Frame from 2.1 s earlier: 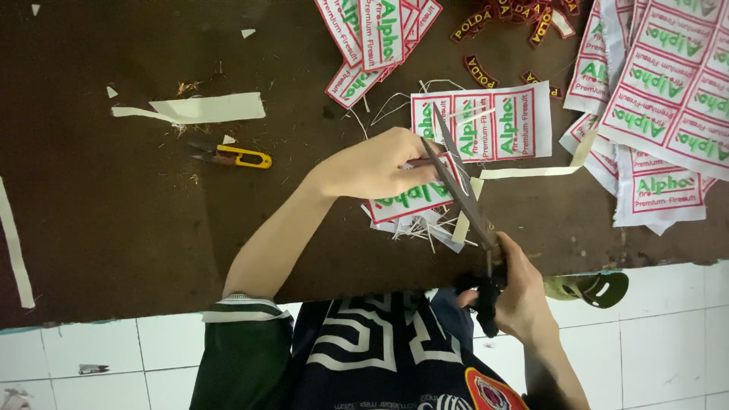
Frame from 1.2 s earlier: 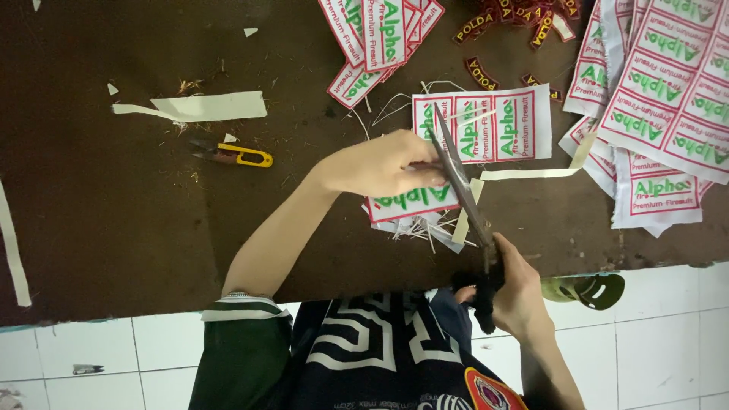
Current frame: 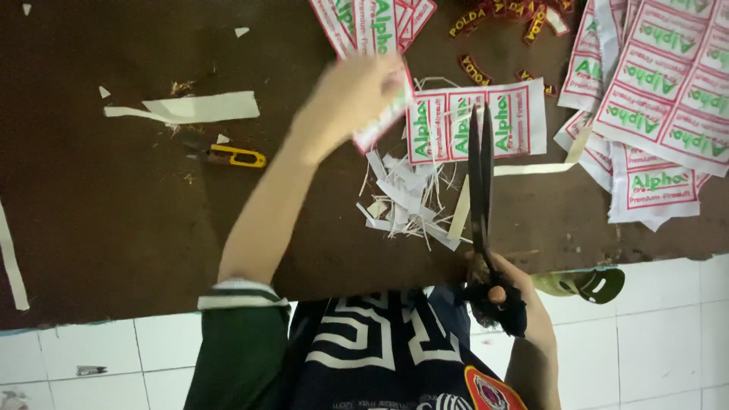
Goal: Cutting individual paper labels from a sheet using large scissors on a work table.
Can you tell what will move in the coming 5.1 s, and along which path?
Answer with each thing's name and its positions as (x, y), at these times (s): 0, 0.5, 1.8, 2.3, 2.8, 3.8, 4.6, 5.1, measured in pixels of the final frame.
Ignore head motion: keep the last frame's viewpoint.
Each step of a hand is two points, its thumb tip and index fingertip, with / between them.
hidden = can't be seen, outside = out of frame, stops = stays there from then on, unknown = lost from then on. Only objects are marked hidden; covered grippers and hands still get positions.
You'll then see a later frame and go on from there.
large black scissors: (481, 237) (484, 235) (482, 228) (479, 243) (477, 250) (477, 229) (469, 241) (476, 257)
single red-bordered Alpha label: (380, 108) (349, 27) stops
strip of Alpha labels: (476, 122) (476, 122) (516, 58) (487, 46) (478, 91) (489, 95) (490, 116) (504, 130)
left hand: (392, 84)/(393, 96) (408, 114)/(408, 92) (494, 125)/(501, 79) (435, 55)/(421, 94) (473, 111)/(475, 91) (470, 116)/(471, 109) (469, 133)/(464, 139) (477, 145)/(476, 144)
right hand: (496, 296)/(463, 260) (492, 283)/(467, 255) (491, 279)/(460, 251) (508, 307)/(459, 258) (504, 318)/(476, 263) (489, 295)/(453, 244) (476, 300)/(447, 264) (484, 323)/(455, 267)

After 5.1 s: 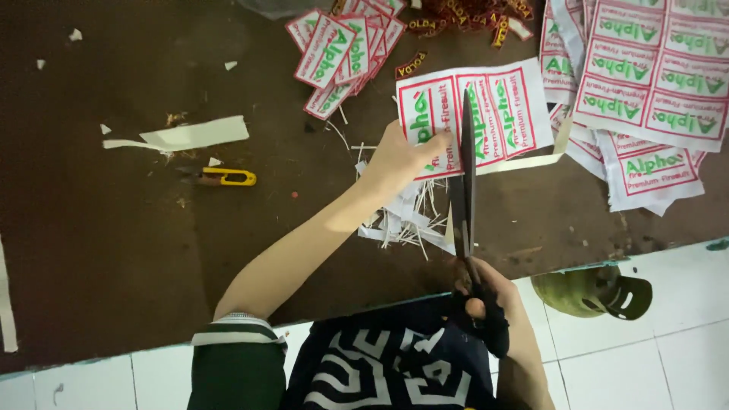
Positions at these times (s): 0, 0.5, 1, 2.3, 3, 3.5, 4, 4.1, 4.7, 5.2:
large black scissors: (465, 246) (458, 238) (461, 236) (456, 255) (455, 240) (457, 230) (453, 230) (455, 229) (447, 256) (455, 249)
strip of Alpha labels: (473, 117) (452, 130) (463, 131) (469, 167) (483, 159) (476, 157) stops
single red-bordered Alpha label: hidden hidden hidden hidden (431, 183) (428, 187) (419, 180) (414, 176) (393, 177) (413, 158)
left hand: (451, 134)/(451, 137) (440, 140)/(441, 137) (452, 133)/(450, 142) (449, 173)/(451, 180) (446, 168)/(448, 171) (446, 171)/(445, 179) (431, 174)/(436, 175) (426, 171)/(428, 175) (412, 180)/(401, 176) (438, 199)/(419, 209)
right hand: (478, 306)/(448, 264) (470, 294)/(442, 252) (478, 285)/(444, 264) (445, 286)/(434, 276) (464, 286)/(439, 277) (470, 268)/(430, 262) (449, 264)/(441, 271) (457, 263)/(432, 260) (483, 299)/(428, 286) (469, 281)/(434, 274)

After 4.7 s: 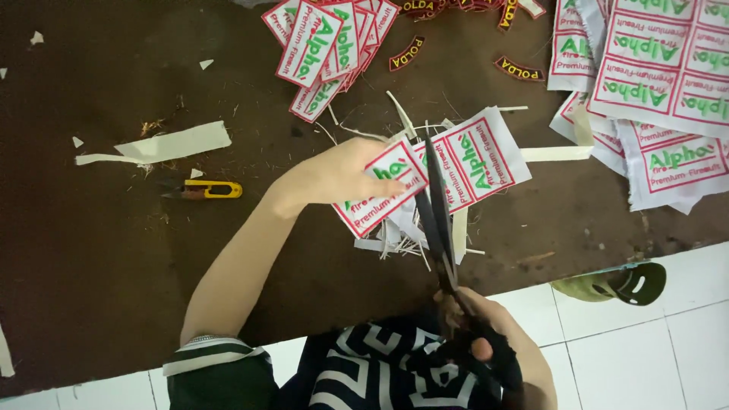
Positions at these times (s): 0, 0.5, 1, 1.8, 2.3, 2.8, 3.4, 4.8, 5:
large black scissors: (448, 277) (456, 265) (464, 270) (478, 283) (470, 278) (471, 279) (473, 283) stops
single red-bordered Alpha label: (380, 187) (402, 165) (421, 148) (386, 192) (400, 217) (401, 219) (400, 220) (399, 195) (414, 189)
left hand: (403, 188)/(389, 185) (433, 213)/(412, 224) (425, 149)/(417, 201) (379, 199)/(383, 192) (388, 223)/(398, 207) (390, 225)/(398, 210) (389, 225)/(395, 206) (387, 177)/(384, 182) (401, 170)/(401, 174)
right hand: (490, 340)/(429, 304) (473, 310)/(435, 290) (487, 316)/(443, 292) (526, 362)/(474, 308) (509, 335)/(461, 300) (505, 334)/(483, 329) (492, 332)/(489, 332) (507, 341)/(462, 311) (506, 341)/(463, 307)

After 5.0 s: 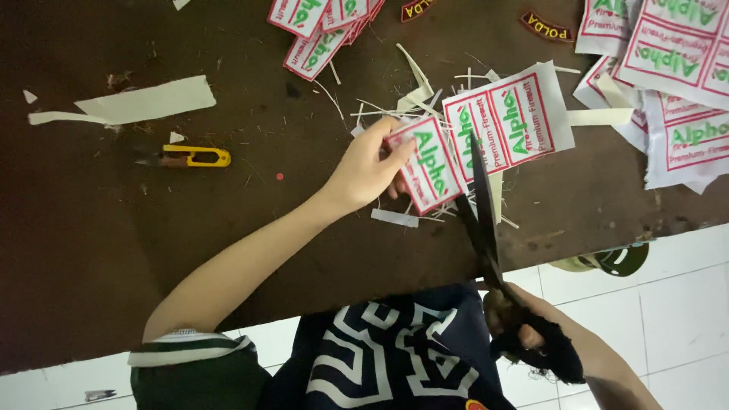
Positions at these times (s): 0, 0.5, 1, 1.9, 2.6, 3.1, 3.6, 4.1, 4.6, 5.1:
single red-bordered Alpha label: (426, 165) (422, 170) (425, 179) (426, 180) (426, 184) (426, 184) (424, 185) (424, 184) (426, 191) (435, 202)
left hand: (414, 144)/(412, 148) (411, 148)/(404, 156) (415, 157)/(404, 163) (416, 161)/(414, 162) (417, 165)/(412, 167) (415, 165)/(413, 166) (412, 166)/(409, 167) (412, 164)/(409, 167) (415, 169)/(413, 173) (423, 184)/(415, 188)
right hand: (523, 331)/(471, 291) (524, 331)/(477, 291) (522, 330)/(476, 294) (517, 330)/(478, 298) (520, 330)/(476, 289) (519, 330)/(477, 290) (509, 326)/(481, 302) (499, 324)/(481, 305) (515, 329)/(480, 302) (510, 329)/(483, 307)

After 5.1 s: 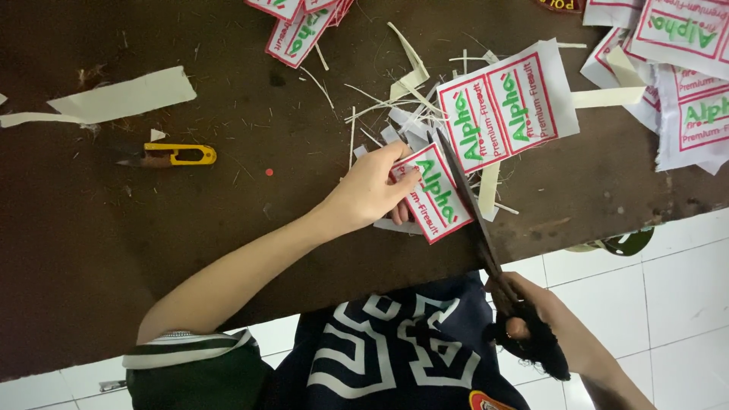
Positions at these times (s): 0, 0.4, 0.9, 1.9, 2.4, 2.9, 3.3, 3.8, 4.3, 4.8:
single red-bordered Alpha label: (432, 192) (431, 192) (440, 209) (433, 199) (405, 147) (405, 172) (411, 189) stops
left hand: (419, 174)/(410, 178) (418, 171)/(408, 177) (428, 183)/(413, 195) (429, 181)/(422, 176) (405, 117)/(407, 121) (424, 152)/(420, 154) (438, 178)/(427, 188) (439, 183)/(439, 187) (438, 183)/(437, 185) (435, 183)/(433, 187)
right hand: (512, 323)/(484, 298) (499, 320)/(490, 305) (515, 327)/(484, 293) (497, 315)/(485, 296) (503, 319)/(486, 297) (521, 332)/(479, 285) (517, 332)/(477, 288) (516, 331)/(480, 286) (514, 327)/(477, 285) (507, 328)/(481, 291)

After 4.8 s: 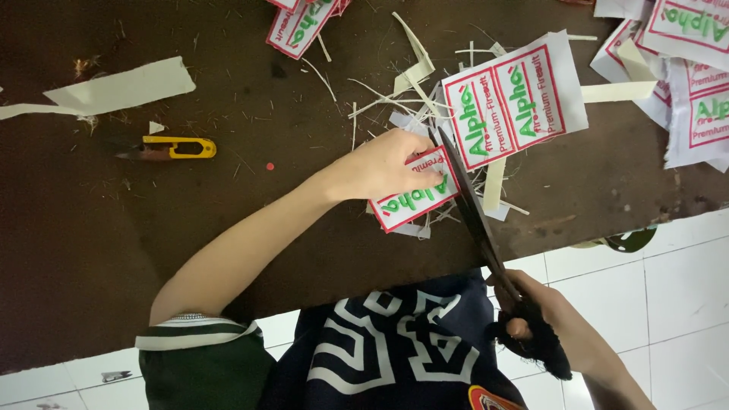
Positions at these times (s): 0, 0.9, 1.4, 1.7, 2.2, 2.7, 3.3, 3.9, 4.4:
strip of Alpha labels: (514, 100) (514, 100) (514, 100) (514, 100) (522, 100) (630, 29) (511, 78) (481, 115) (478, 128)
single red-bordered Alpha label: (415, 188) (413, 187) (414, 166) (359, 41) outside stops
left hand: (440, 178)/(437, 183) (439, 178)/(424, 183) (436, 145)/(437, 148) (356, 8)/(345, 20) (472, 101)/(443, 64) (537, 32)/(527, 23) (397, 78)/(391, 84) (397, 101)/(390, 105) (432, 134)/(427, 115)
right hand: (510, 326)/(483, 289) (494, 314)/(494, 301) (510, 319)/(488, 291) (507, 316)/(487, 284) (516, 331)/(479, 282) (524, 334)/(476, 282) (524, 337)/(478, 283) (526, 332)/(480, 283) (516, 327)/(480, 286)

